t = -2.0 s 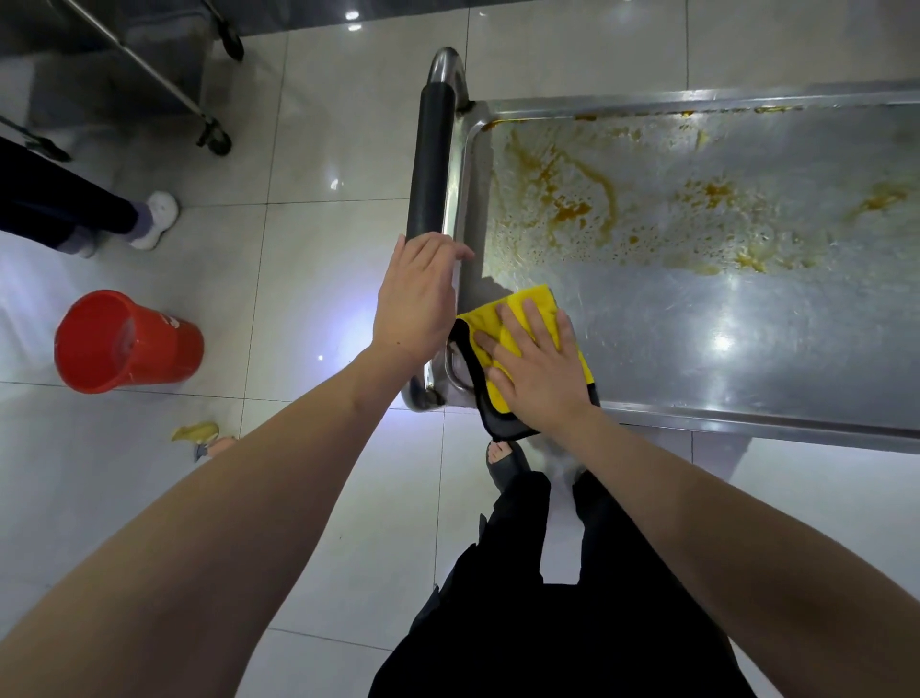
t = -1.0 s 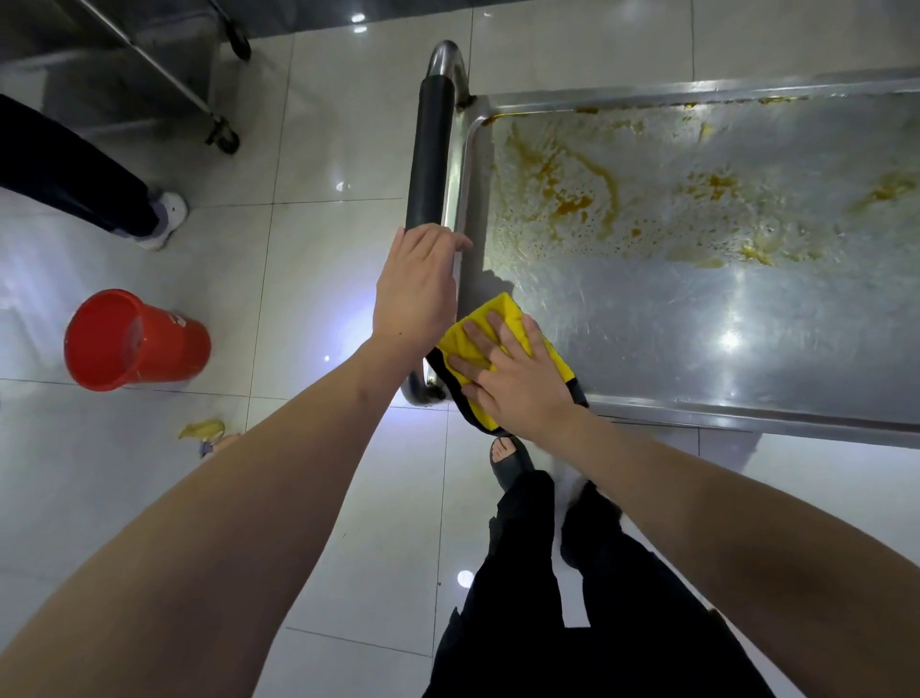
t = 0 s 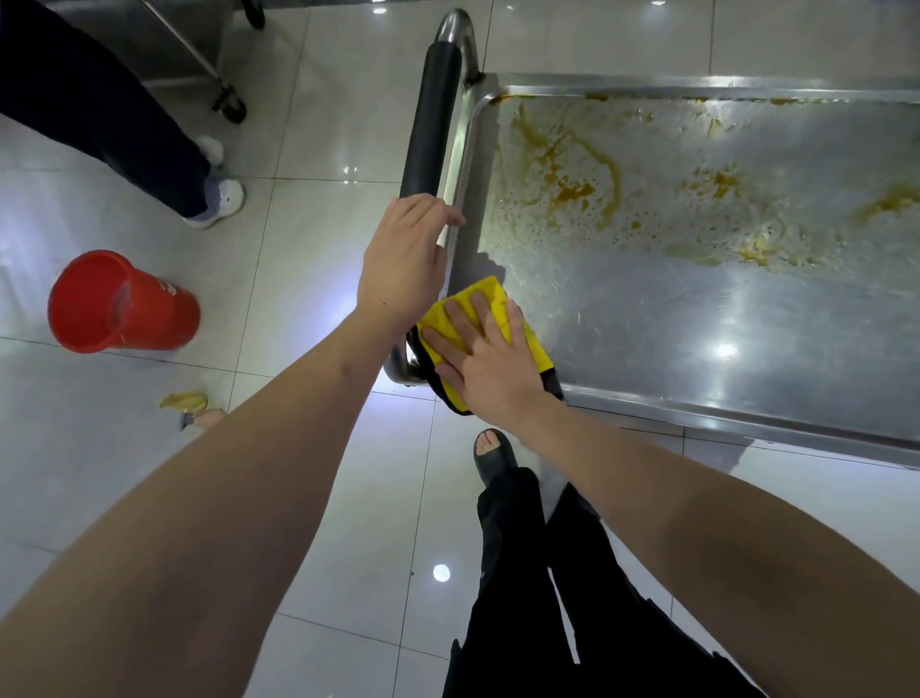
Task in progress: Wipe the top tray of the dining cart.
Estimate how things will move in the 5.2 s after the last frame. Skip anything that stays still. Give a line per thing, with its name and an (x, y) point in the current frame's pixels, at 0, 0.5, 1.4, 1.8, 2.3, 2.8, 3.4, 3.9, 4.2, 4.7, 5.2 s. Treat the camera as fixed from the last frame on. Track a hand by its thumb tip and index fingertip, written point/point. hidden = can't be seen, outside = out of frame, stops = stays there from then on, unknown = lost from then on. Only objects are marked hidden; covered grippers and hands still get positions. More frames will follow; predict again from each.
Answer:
yellow cloth with black trim: (483, 345) (480, 318) (581, 356) (571, 348) (532, 325) (705, 332) (599, 331) (688, 343) (644, 333) (637, 329) (772, 341)
left hand: (422, 245)/(454, 225) (421, 247)/(452, 225) (422, 242)/(451, 226) (434, 240)/(453, 227) (432, 241)/(452, 229) (429, 245)/(453, 227) (429, 248)/(449, 226) (433, 246)/(451, 220) (441, 245)/(453, 218) (557, 342)/(566, 330) (575, 349)/(575, 336)
right hand: (441, 360)/(428, 326) (435, 317)/(432, 276) (549, 367)/(542, 326) (533, 345)/(537, 303) (495, 316)/(501, 278) (670, 318)/(682, 278) (555, 318)/(568, 278) (655, 329)/(669, 288) (600, 315)/(614, 277) (605, 318)/(620, 276) (765, 330)/(766, 289)

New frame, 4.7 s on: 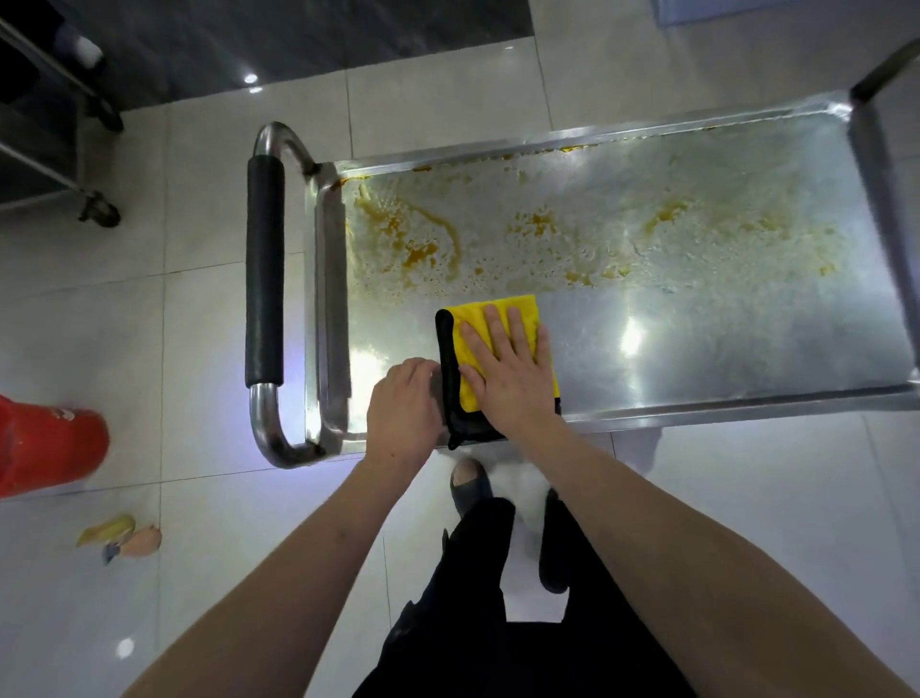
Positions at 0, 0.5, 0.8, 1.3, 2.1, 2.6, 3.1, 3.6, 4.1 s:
yellow cloth with black trim: (497, 367) (606, 351) (646, 343) (678, 334) (735, 322) (836, 310) (767, 317) (854, 301) (831, 304)
left hand: (424, 400)/(434, 385) (445, 400)/(447, 386) (529, 381)/(534, 352) (572, 367)/(572, 329) (649, 350)/(649, 312) (667, 347)/(658, 322) (674, 350)/(661, 315) (685, 348)/(678, 320) (710, 348)/(703, 327)
right hand: (467, 364)/(473, 323) (596, 345)/(591, 308) (630, 337)/(628, 301) (646, 327)/(645, 293) (704, 309)/(698, 280) (810, 291)/(802, 265) (741, 303)/(727, 276) (826, 281)/(822, 256) (809, 288)/(796, 259)

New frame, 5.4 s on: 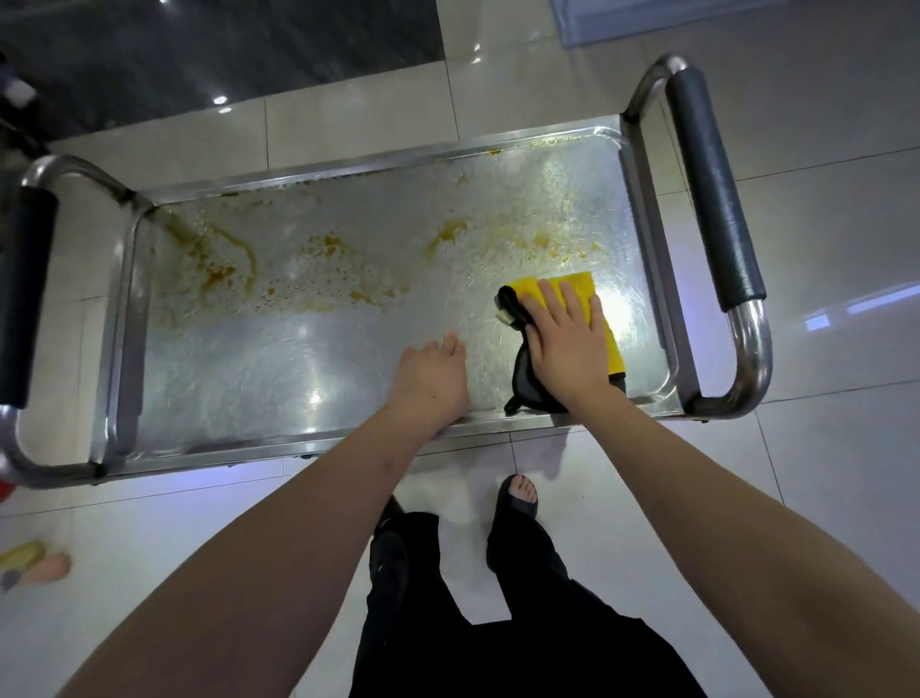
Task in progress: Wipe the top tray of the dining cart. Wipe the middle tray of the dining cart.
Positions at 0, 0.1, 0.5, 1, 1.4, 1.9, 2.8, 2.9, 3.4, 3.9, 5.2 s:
yellow cloth with black trim: (562, 340) (575, 337) (637, 336) (594, 383) (618, 384) (600, 382) (407, 417) (400, 420) (390, 426) (368, 501) (355, 496)
left hand: (447, 382)/(456, 336) (448, 381)/(457, 335) (442, 380)/(457, 335) (441, 378)/(458, 332) (419, 383)/(439, 363) (366, 463)/(385, 439) (275, 501)/(298, 471) (260, 510)/(283, 479) (255, 527)/(277, 495) (239, 530)/(265, 502) (263, 521)/(268, 495)
right hand: (533, 328)/(529, 303) (548, 322)/(542, 296) (614, 315)/(613, 289) (563, 372)/(555, 346) (590, 374)/(582, 349) (568, 376)/(568, 350) (367, 430)/(368, 386) (359, 442)/(361, 391) (410, 455)/(371, 411) (387, 529)/(365, 483) (353, 505)/(359, 472)

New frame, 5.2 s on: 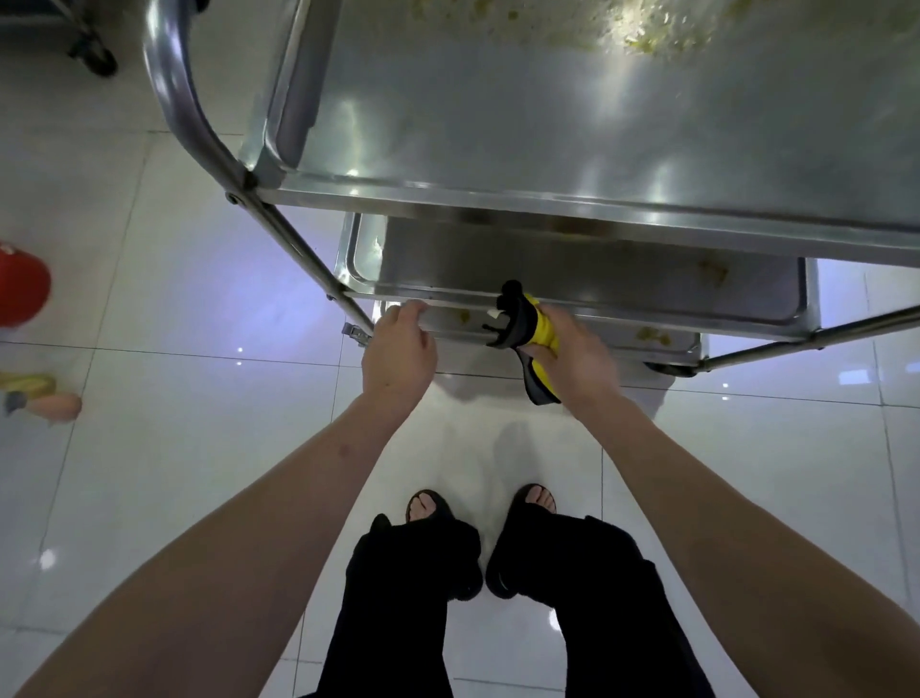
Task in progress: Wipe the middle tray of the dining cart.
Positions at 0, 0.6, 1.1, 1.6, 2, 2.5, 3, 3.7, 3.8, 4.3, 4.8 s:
yellow cloth with black trim: (528, 335) (504, 263) (463, 264) (462, 266) (440, 273) (424, 283) (419, 279) (405, 276) (422, 276) (386, 268) (413, 272)
left hand: (413, 333)/(420, 307) (393, 277)/(398, 261) (390, 257)/(393, 245) (366, 268)/(370, 255) (351, 274)/(352, 260) (315, 284)/(315, 263) (316, 282)/(321, 270) (319, 296)/(323, 276) stops
right hand: (526, 344)/(538, 307) (502, 270)/(520, 236) (454, 268)/(471, 249) (436, 278)/(432, 251) (412, 286)/(411, 256) (405, 304)/(396, 277) (393, 298)/(389, 270) (382, 286)/(373, 266) (400, 284)/(394, 265) (355, 283)/(350, 253) (389, 285)/(392, 247)

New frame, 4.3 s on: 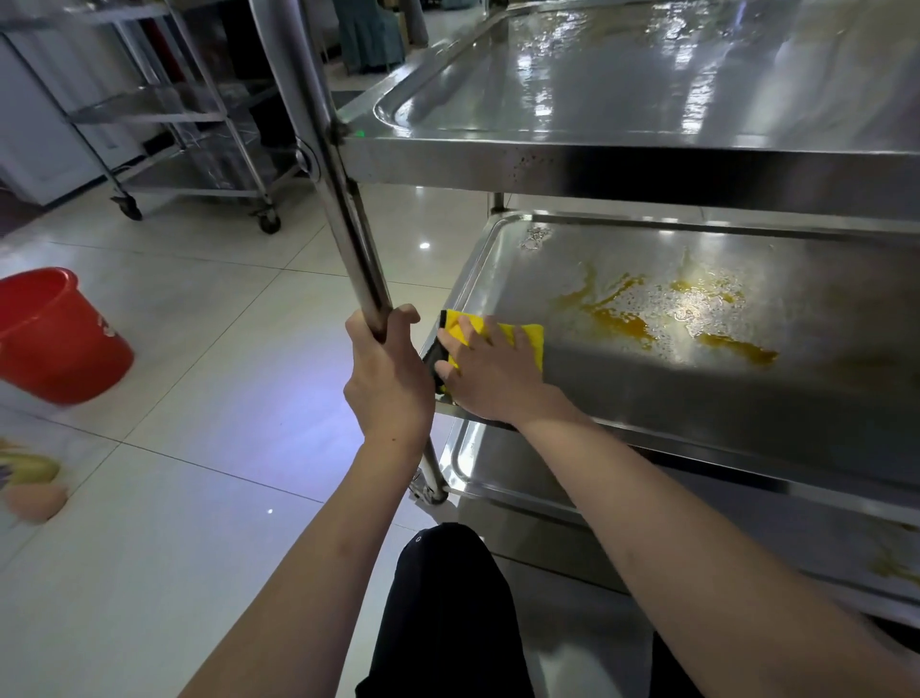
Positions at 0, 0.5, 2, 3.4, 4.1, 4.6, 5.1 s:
yellow cloth with black trim: (487, 353) (525, 360) (484, 336) (516, 342) (600, 352) stops
left hand: (397, 358)/(407, 318) (390, 356)/(404, 321) (394, 358)/(405, 322) (389, 360)/(407, 331) (392, 354)/(408, 326) (458, 394)/(460, 370) (515, 339)/(513, 329)
right hand: (443, 362)/(444, 328) (490, 369)/(502, 326) (445, 336)/(460, 309) (476, 346)/(485, 320) (564, 356)/(568, 323) (562, 359)/(564, 328) (574, 345)/(569, 340)

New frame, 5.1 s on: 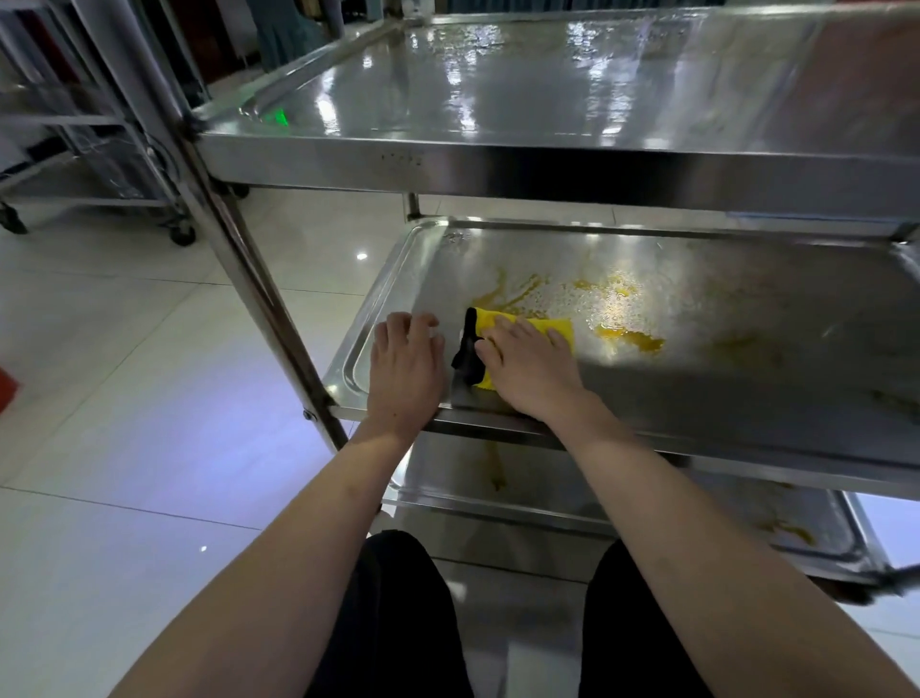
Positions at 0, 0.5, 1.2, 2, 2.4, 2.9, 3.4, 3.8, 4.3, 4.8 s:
yellow cloth with black trim: (513, 347) (577, 356) (569, 355) (547, 351) (651, 355) (555, 360) (629, 377) (525, 370) (571, 378) (591, 375)
left hand: (427, 337)/(425, 328) (432, 342)/(427, 333) (420, 335)/(421, 337) (424, 339)/(423, 340) (423, 340)/(422, 341) (426, 342)/(425, 343) (421, 342)/(423, 343) (424, 335)/(423, 340) (416, 348)/(422, 345) (419, 358)/(427, 348)
right hand: (483, 340)/(482, 336) (555, 346)/(545, 326) (549, 342)/(534, 325) (525, 340)/(515, 323) (631, 342)/(617, 323) (527, 348)/(518, 330) (606, 363)/(594, 340) (491, 363)/(490, 340) (559, 377)/(546, 349) (581, 374)/(566, 348)

